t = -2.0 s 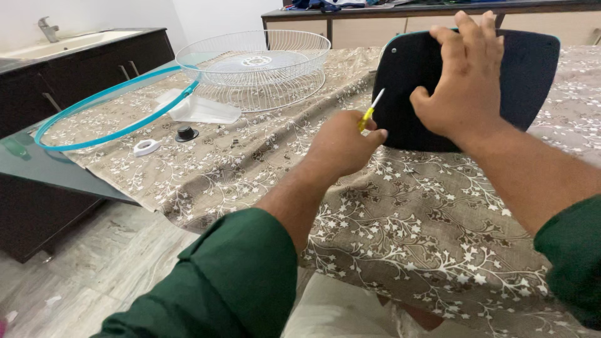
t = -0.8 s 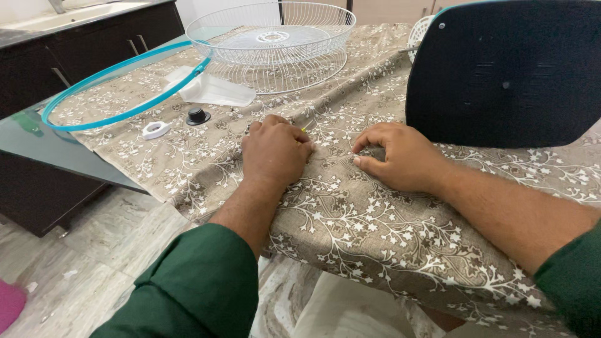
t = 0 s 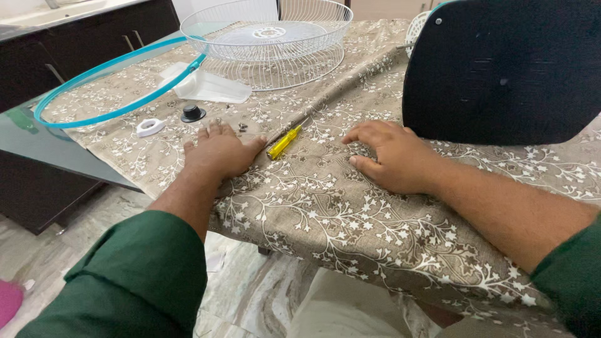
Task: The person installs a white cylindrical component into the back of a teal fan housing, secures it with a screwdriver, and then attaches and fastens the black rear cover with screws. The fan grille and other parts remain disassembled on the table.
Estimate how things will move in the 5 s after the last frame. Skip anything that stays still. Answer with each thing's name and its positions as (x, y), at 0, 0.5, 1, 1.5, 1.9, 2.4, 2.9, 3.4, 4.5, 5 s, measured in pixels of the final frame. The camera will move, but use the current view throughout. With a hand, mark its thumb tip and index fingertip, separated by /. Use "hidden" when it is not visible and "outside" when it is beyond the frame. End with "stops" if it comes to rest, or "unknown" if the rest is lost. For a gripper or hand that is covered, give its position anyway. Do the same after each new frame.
left hand: (263, 139)/(226, 121) (265, 141)/(226, 123) (259, 135)/(243, 116) (260, 132)/(238, 109) (378, 119)/(357, 98) (415, 121)/(408, 99) (416, 119)/(406, 82) stops
right hand: (354, 162)/(347, 143) (353, 163)/(345, 144) (387, 181)/(375, 155) (454, 165)/(446, 145) (453, 169)/(442, 157) (469, 160)/(473, 160) outside outside outside outside

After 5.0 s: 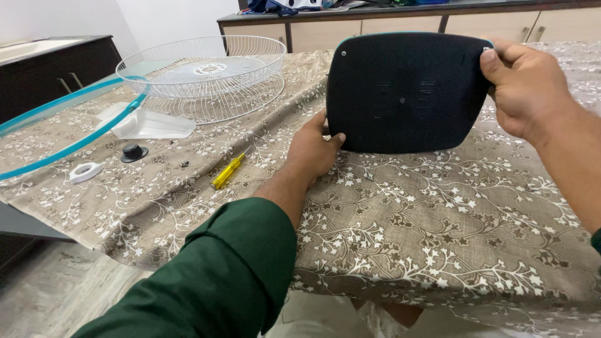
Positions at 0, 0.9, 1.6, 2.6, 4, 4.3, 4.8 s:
yellow screwdriver: (231, 168) hidden (340, 146) (445, 107) (484, 86) (480, 87) (492, 67)
left hand: (342, 137)/(333, 108) (250, 153)/(239, 147) (337, 125)/(327, 117) (445, 108)/(447, 121) (487, 76)/(484, 99) (480, 59)/(486, 92) (514, 69)/(495, 81)
right hand: (485, 53)/(476, 46) (443, 115)/(453, 121) (481, 81)/(480, 101) (499, 61)/(506, 51) (486, 54)/(486, 79) (473, 59)/(477, 73) (488, 45)/(463, 69)

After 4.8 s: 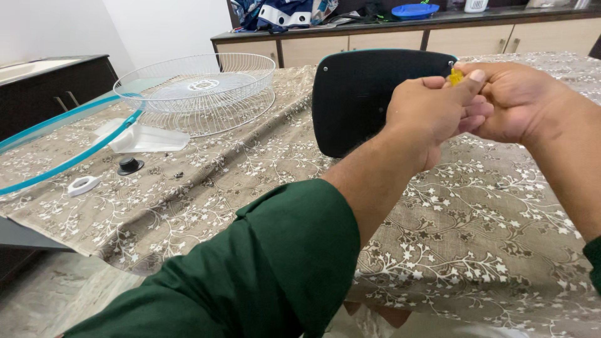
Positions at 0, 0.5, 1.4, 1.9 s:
yellow screwdriver: (455, 77) (466, 88) (468, 83) (467, 93)
left hand: (478, 78)/(463, 88) (459, 76)/(484, 101) (469, 85)/(483, 96) (462, 77)/(469, 105)
right hand: (454, 57)/(432, 79) (465, 70)/(455, 87) (460, 61)/(446, 68) (460, 63)/(450, 73)

